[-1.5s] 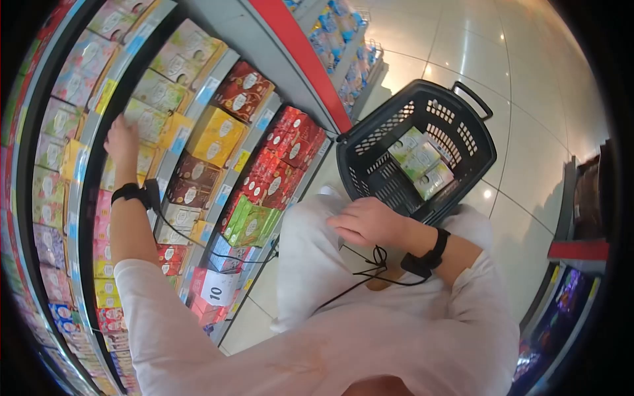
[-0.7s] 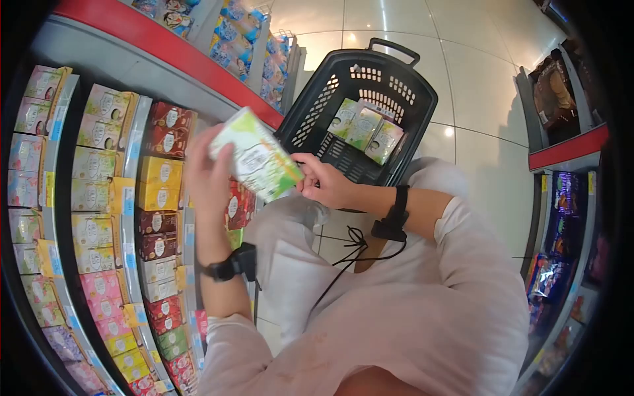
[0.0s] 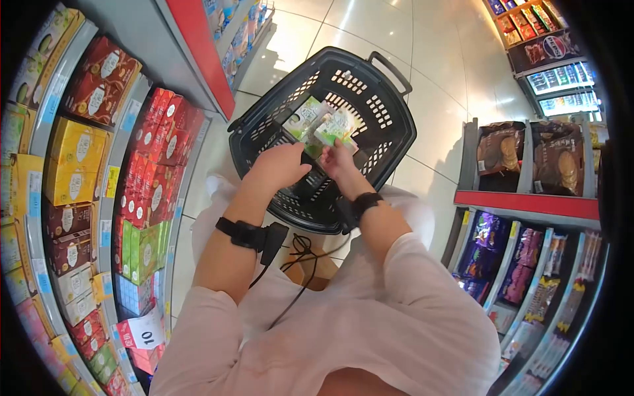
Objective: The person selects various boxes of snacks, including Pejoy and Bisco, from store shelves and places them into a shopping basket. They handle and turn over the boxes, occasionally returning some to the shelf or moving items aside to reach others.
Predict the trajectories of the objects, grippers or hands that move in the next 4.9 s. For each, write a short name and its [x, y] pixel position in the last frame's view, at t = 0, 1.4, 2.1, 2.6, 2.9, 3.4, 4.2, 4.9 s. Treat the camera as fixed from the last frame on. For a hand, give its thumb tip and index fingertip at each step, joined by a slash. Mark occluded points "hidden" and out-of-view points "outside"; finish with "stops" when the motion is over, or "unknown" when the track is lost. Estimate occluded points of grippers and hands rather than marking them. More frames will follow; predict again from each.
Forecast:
white and green Pejoy box: [335, 129] [315, 126] [321, 135] stops
white and yellow Pejoy box: [10, 238] [10, 238] [10, 238] [10, 238] hidden [204, 188] [293, 161] [294, 167]
left hand: [306, 169]/[300, 147] [280, 170]/[271, 161] [76, 238]/[59, 224] unknown
right hand: [336, 137]/[328, 143] [327, 147]/[320, 149] [273, 256]/[269, 253] [273, 266]/[268, 260] [275, 258]/[271, 252] [293, 242]/[286, 212] [309, 166]/[309, 164] [297, 176]/[299, 179]

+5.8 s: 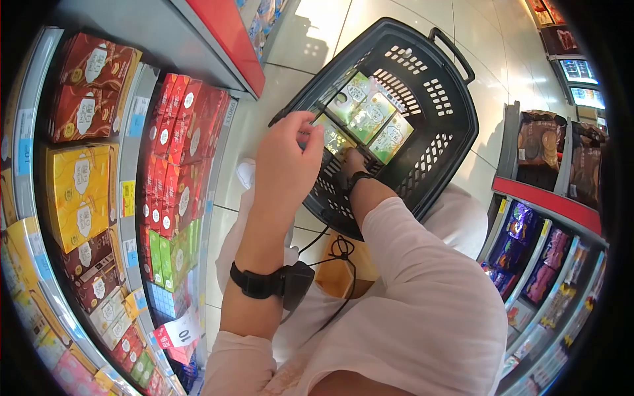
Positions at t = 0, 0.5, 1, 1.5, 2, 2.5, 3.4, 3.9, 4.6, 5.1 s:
white and yellow Pejoy box: [335, 139] [335, 139] [336, 144] [337, 152] [355, 117] [369, 110] [358, 101] [352, 96] stops
left hand: [317, 129]/[310, 119] [319, 129]/[312, 121] [333, 145]/[322, 136] [313, 178]/[307, 167] [312, 191]/[306, 181] [310, 185]/[301, 173] [311, 181]/[303, 173] [159, 266]/[152, 257] [174, 261]/[163, 256] [172, 231]/[160, 227]
right hand: [347, 145]/[346, 146] [345, 156]/[345, 154] [334, 143]/[331, 148] [343, 162]/[345, 170] [369, 133]/[362, 138] [390, 128]/[384, 132] [355, 118]/[351, 115] [392, 164]/[381, 150] [390, 171]/[381, 160] [393, 168]/[385, 161]

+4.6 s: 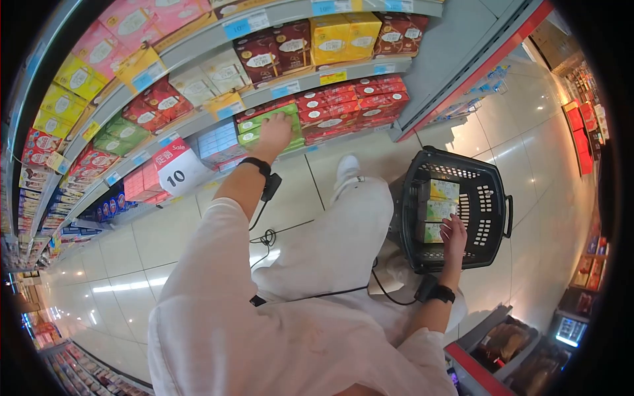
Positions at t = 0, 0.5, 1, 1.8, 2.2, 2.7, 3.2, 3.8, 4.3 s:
dark red chocolate Pejoy box: [327, 99] [329, 102] [358, 128] [433, 218] [404, 217] [399, 213] [401, 219] [408, 208] [408, 208]
left hand: [289, 132]/[288, 121] [308, 122]/[307, 111] [357, 121]/[354, 102] [449, 184]/[447, 164] [450, 174]/[446, 159] [450, 175]/[450, 161] [442, 182]/[437, 169] [409, 177]/[405, 169] [379, 141]/[371, 132]
right hand: [453, 219]/[450, 214] [452, 223]/[449, 219] [455, 218]/[450, 214] [443, 232]/[438, 230] [411, 222]/[404, 222] [399, 218]/[396, 219] [408, 212]/[401, 212] [434, 210]/[427, 205] [418, 220]/[413, 213]

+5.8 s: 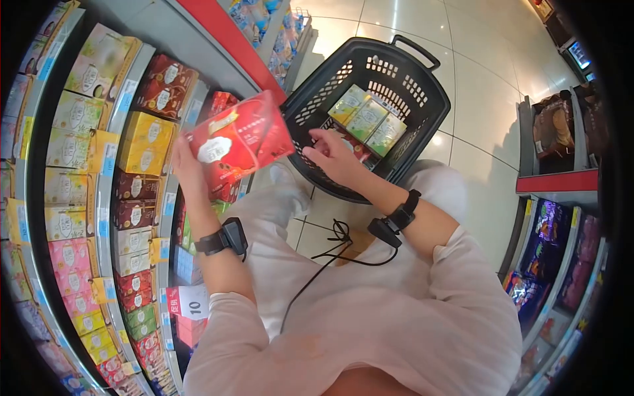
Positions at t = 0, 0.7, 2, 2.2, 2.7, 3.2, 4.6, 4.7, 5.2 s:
bright red Pejoy box: [238, 142] [340, 140] [332, 159] [307, 168] [307, 168] [307, 168] [307, 168] [307, 168] hidden
large green Pejoy box: [208, 225] [208, 225] [208, 225] [208, 225] [208, 225] [194, 223] [349, 139] [347, 142] [359, 149]
left hand: [182, 139]/[187, 131] [322, 118]/[316, 120] [298, 129]/[297, 131] [261, 131]/[258, 135] [191, 233]/[185, 230] [207, 243]/[197, 239] [269, 117]/[263, 112] [275, 121]/[271, 115] [294, 138]/[292, 132]
right hand: [308, 153]/[312, 138] [356, 138]/[356, 145] [334, 143]/[328, 149] [330, 128]/[326, 131] [282, 225]/[279, 228] [280, 218]/[278, 220] [358, 146]/[357, 142] [352, 148]/[349, 146] [339, 159]/[337, 170]

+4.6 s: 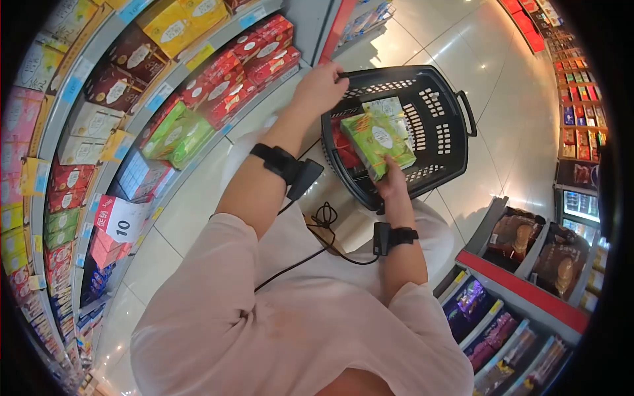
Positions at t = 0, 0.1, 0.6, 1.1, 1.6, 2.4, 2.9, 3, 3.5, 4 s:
large green Pejoy box: [377, 142] [370, 142] [371, 153] [361, 151] [354, 146] stops
large green Pejoy box: [178, 135] [178, 135] [178, 135] [178, 135] [178, 135] [178, 129] [180, 136] [189, 132] [371, 119] [376, 124]
left hand: [348, 81]/[342, 71] [353, 89]/[347, 80] [356, 116]/[353, 108] [353, 116]/[349, 109] [201, 95]/[193, 90] [165, 152]/[154, 142] [163, 155]/[150, 143] [167, 152]/[152, 133] [386, 104]/[389, 76] [343, 116]/[329, 102]
right hand: [386, 154]/[384, 150] [375, 151]/[370, 147] [349, 151]/[340, 158] [359, 149]/[351, 157] [360, 139]/[352, 137] [288, 205]/[282, 200] [294, 210]/[289, 204] [304, 206]/[299, 199] [413, 155]/[419, 137] [397, 144]/[390, 144]

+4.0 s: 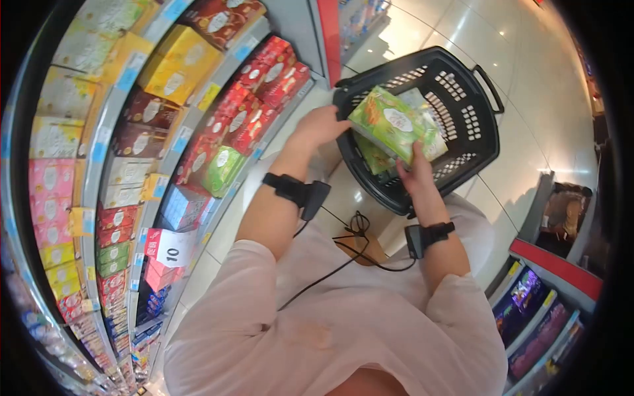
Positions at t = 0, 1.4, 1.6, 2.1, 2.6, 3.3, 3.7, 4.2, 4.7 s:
large green Pejoy box: [395, 123] [371, 133] [371, 133] [371, 133] [371, 133] [371, 133] [371, 133] hidden hidden
dark red chocolate Pejoy box: hidden [219, 115] [219, 115] [219, 115] [219, 121] [410, 144] [410, 127] [381, 134] [385, 150]
left hand: [350, 125]/[335, 113] [251, 122]/[237, 119] [224, 136]/[210, 126] [222, 144]/[215, 132] [230, 143]/[218, 134] [385, 92]/[360, 63] [391, 111]/[368, 87] [396, 127]/[383, 107] [375, 122]/[364, 107]
right hand: [417, 140]/[411, 141] [370, 138]/[366, 141] [351, 149]/[346, 150] [351, 151]/[346, 151] [344, 161]/[342, 164] [450, 142]/[451, 129] [446, 134]/[442, 128] [409, 138]/[408, 137] [384, 164]/[386, 164]

